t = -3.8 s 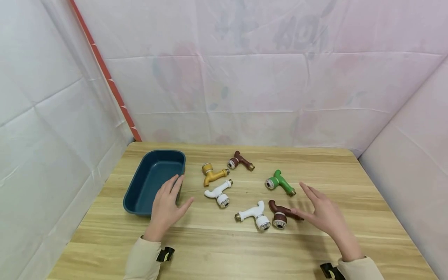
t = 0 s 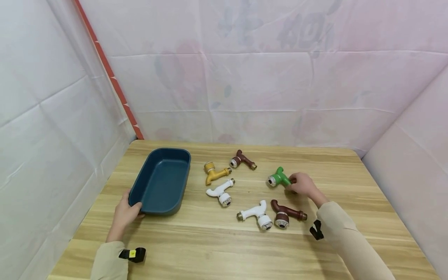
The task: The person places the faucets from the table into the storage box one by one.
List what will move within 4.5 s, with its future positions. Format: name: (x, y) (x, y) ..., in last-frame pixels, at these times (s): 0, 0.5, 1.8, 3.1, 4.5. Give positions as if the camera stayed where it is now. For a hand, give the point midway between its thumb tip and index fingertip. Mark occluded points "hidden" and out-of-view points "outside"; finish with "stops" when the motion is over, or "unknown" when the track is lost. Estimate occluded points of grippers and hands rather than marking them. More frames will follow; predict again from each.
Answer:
green faucet: (281, 177) (280, 169) (266, 159) (253, 156) (235, 146)
right hand: (296, 187) (295, 178) (282, 169) (270, 162) (252, 152)

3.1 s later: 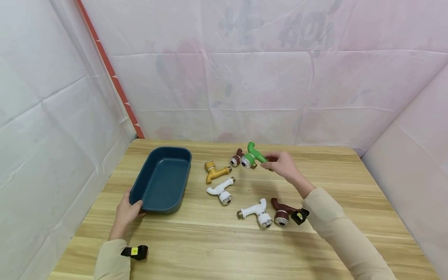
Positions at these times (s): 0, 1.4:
green faucet: (253, 155) (236, 145)
right hand: (270, 161) (252, 151)

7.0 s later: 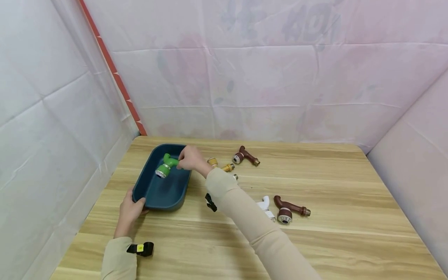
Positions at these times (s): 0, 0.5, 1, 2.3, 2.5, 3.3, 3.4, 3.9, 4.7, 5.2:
green faucet: (168, 164) (165, 166) (163, 169) (159, 182) (159, 182) (158, 186) stops
right hand: (185, 168) (183, 169) (180, 173) (171, 183) (169, 184) (167, 188) (168, 189) (168, 188) (170, 186) (174, 183)

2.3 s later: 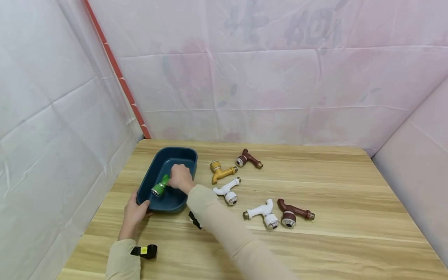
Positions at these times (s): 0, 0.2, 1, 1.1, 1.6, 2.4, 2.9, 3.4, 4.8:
right hand: (174, 185) (173, 186) (170, 191) (171, 191) (172, 190) (173, 188) (177, 186) (184, 182) (207, 183)

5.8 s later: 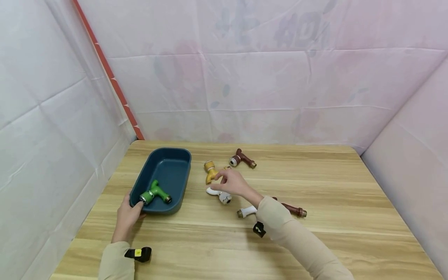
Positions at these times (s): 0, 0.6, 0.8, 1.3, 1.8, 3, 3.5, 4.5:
right hand: (219, 186) (229, 184) (231, 182) (236, 180) (237, 180) (236, 181) (236, 181) (233, 178)

